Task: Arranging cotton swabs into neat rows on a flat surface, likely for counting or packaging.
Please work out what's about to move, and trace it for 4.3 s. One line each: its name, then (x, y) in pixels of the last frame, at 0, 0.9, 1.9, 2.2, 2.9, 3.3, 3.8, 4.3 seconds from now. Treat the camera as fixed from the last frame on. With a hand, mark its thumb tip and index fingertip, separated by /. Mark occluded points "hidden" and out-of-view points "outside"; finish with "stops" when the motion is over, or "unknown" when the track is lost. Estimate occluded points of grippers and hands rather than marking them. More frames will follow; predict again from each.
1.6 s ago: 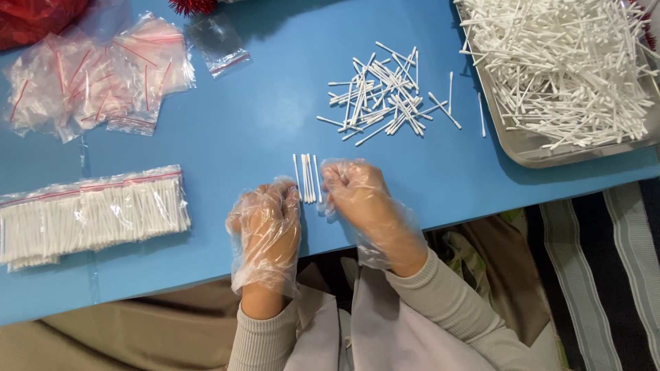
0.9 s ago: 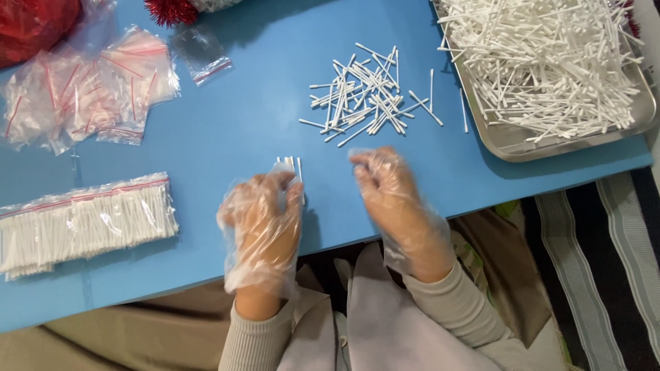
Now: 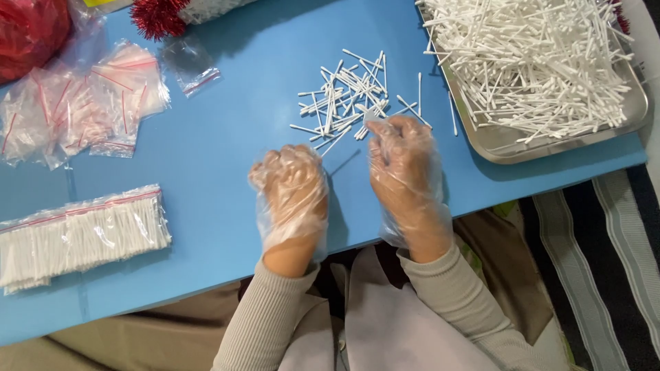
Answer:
white cotton swab: (334, 143) (307, 183) hidden hidden hidden hidden hidden hidden
white cotton swab: hidden (328, 143) (328, 143) (328, 142) (324, 173) (315, 189) (293, 184) hidden
left hand: (310, 173)/(307, 175) (272, 205)/(267, 204) (314, 166)/(303, 161) (316, 153)/(309, 151) (304, 212)/(300, 211) (300, 214)/(291, 210) (299, 215)/(268, 197) (312, 174)/(293, 165)
right hand: (373, 143)/(366, 128) (308, 191)/(313, 201) (362, 145)/(343, 129) (356, 155)/(326, 133) (334, 182)/(325, 172) (308, 193)/(306, 196) (286, 187)/(294, 178) (325, 155)/(324, 156)

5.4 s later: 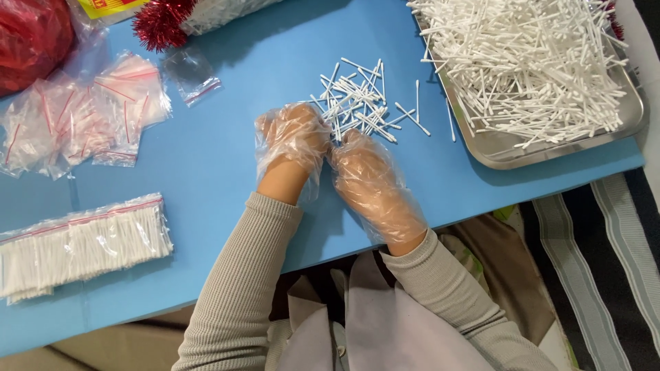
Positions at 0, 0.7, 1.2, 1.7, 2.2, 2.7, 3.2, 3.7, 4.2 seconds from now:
white cotton swab: (310, 145) (310, 145) (310, 145) (310, 145) (310, 145) (309, 142) (309, 160) (298, 189) (297, 179)
left hand: (331, 116)/(322, 120) (314, 182)/(312, 186) (291, 230)/(265, 209) (300, 221)/(275, 204) (281, 192)/(271, 179) (296, 152)/(288, 129) (294, 168)/(300, 168) (301, 209)/(309, 217) (286, 229)/(259, 206)
right hand: (343, 165)/(341, 155) (303, 198)/(300, 202) (303, 204)/(307, 188) (295, 193)/(295, 196) (327, 165)/(324, 159) (324, 156)/(322, 152) (321, 161)/(317, 154) (289, 197)/(291, 208) (307, 185)/(309, 198)

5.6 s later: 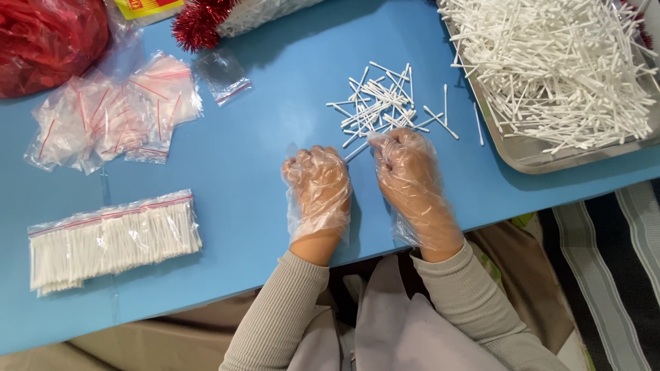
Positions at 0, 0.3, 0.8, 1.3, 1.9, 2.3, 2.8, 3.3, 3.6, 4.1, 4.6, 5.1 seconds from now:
white cotton swab: (357, 150) (344, 174) (330, 183) hidden hidden hidden hidden hidden hidden hidden hidden hidden
white cotton swab: hidden hidden hidden hidden (406, 135) (409, 144) (385, 173) (362, 205) (364, 201) (357, 194) (330, 181) hidden
left hand: (340, 164)/(331, 166) (331, 188)/(320, 195) (305, 210)/(297, 209) (307, 214)/(297, 208) (397, 169)/(385, 152) (397, 170)/(382, 158) (382, 191)/(375, 174) (353, 207)/(343, 183) (351, 209)/(350, 212) (335, 227)/(346, 214) (297, 218)/(293, 212) (357, 183)/(351, 171)
right hand: (373, 145)/(375, 143) (363, 171)/(353, 166) (332, 194)/(336, 197) (336, 194)/(348, 211) (415, 146)/(426, 140) (414, 152)/(418, 156) (403, 191)/(405, 207) (384, 213)/(393, 231) (389, 202)/(384, 215) (349, 204)/(346, 222) (334, 189)/(342, 200) (401, 156)/(403, 158)

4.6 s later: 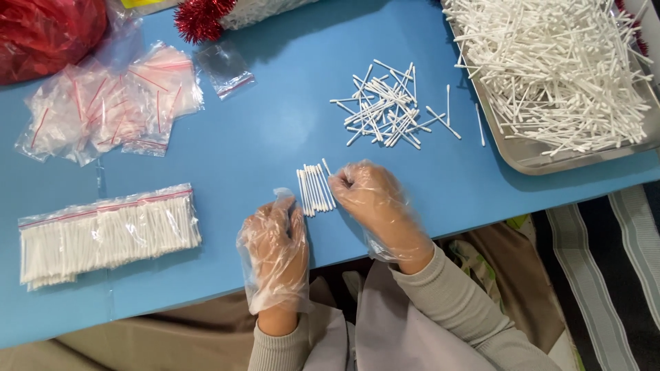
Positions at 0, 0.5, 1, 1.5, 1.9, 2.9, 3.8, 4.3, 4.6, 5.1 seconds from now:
white cotton swab: hidden hidden hidden hidden (411, 155) (345, 199) (338, 177) hidden hidden hidden
left hand: (296, 210)/(292, 203) (358, 175)/(353, 163) (398, 154)/(368, 114) (397, 154)/(369, 132) (387, 161)/(385, 157) (338, 190)/(337, 196) (298, 192)/(293, 186) (376, 156)/(357, 137) (359, 150)/(349, 155) (365, 157)/(356, 171)
right hand: (334, 182)/(341, 193) (401, 149)/(403, 152) (401, 125)/(404, 124) (417, 130)/(419, 142) (420, 150)/(422, 174) (344, 197)/(346, 207) (370, 176)/(368, 188) (393, 144)/(392, 131) (390, 143)/(390, 133) (401, 138)/(399, 133)

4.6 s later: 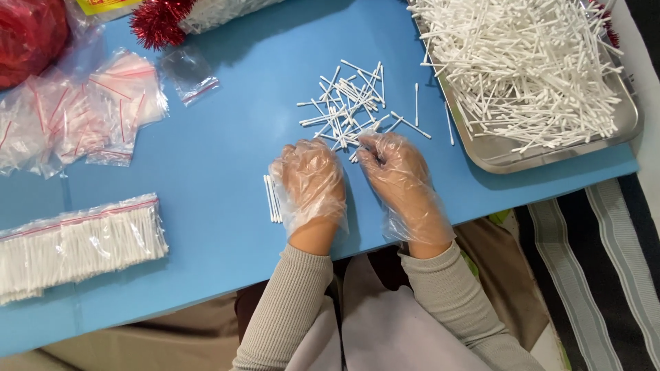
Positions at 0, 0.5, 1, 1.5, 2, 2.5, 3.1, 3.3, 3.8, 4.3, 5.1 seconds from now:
white cotton swab: hidden (332, 152) (326, 178) (305, 187) hidden hidden hidden hidden hidden hidden hidden
white cotton swab: hidden hidden hidden hidden hidden hidden hidden hidden (377, 156) (292, 193) hidden
left hand: (330, 158)/(320, 162) (329, 168)/(323, 181) (312, 205)/(307, 200) (273, 220)/(268, 219) (272, 221)/(267, 222) (267, 222)/(263, 218) (367, 159)/(354, 139) (362, 159)/(352, 147) (370, 166)/(366, 151) (285, 206)/(283, 203) (350, 180)/(346, 175)
right hand: (359, 151)/(359, 140) (366, 147)/(364, 141) (318, 191)/(322, 201) (304, 188)/(312, 199) (278, 205)/(292, 219) (312, 206)/(313, 209) (372, 160)/(378, 153) (375, 159)/(376, 162) (386, 163)/(386, 169) (304, 209)/(314, 223) (373, 154)/(376, 158)

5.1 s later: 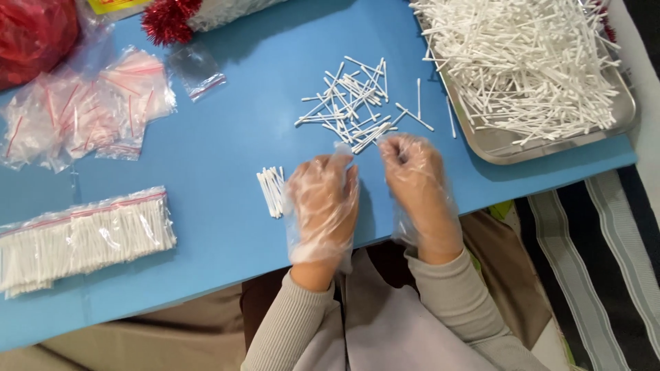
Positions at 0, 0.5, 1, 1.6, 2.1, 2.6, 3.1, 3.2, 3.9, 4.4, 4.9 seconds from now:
white cotton swab: hidden hidden hidden (356, 171) (299, 177) (296, 186) hidden hidden hidden hidden hidden
white cotton swab: hidden hidden hidden (319, 136) (319, 136) (319, 136) (319, 136) (319, 136) (329, 142) (319, 166) (294, 171)
left hand: (355, 169)/(351, 164) (358, 147)/(353, 139) (359, 150)/(354, 157) (351, 199)/(352, 203) (264, 213)/(258, 214) (291, 192)/(283, 191) (299, 148)/(288, 145) (299, 148)/(291, 145) (324, 145)/(316, 127) (304, 181)/(305, 187) (277, 208)/(265, 198)
right hand: (377, 144)/(380, 149) (378, 131)/(389, 141) (403, 127)/(396, 115) (345, 185)/(343, 183) (288, 194)/(296, 188) (340, 176)/(339, 175) (338, 137)/(340, 139) (338, 136)/(341, 139) (343, 145)/(342, 159) (321, 171)/(322, 156) (293, 184)/(305, 199)

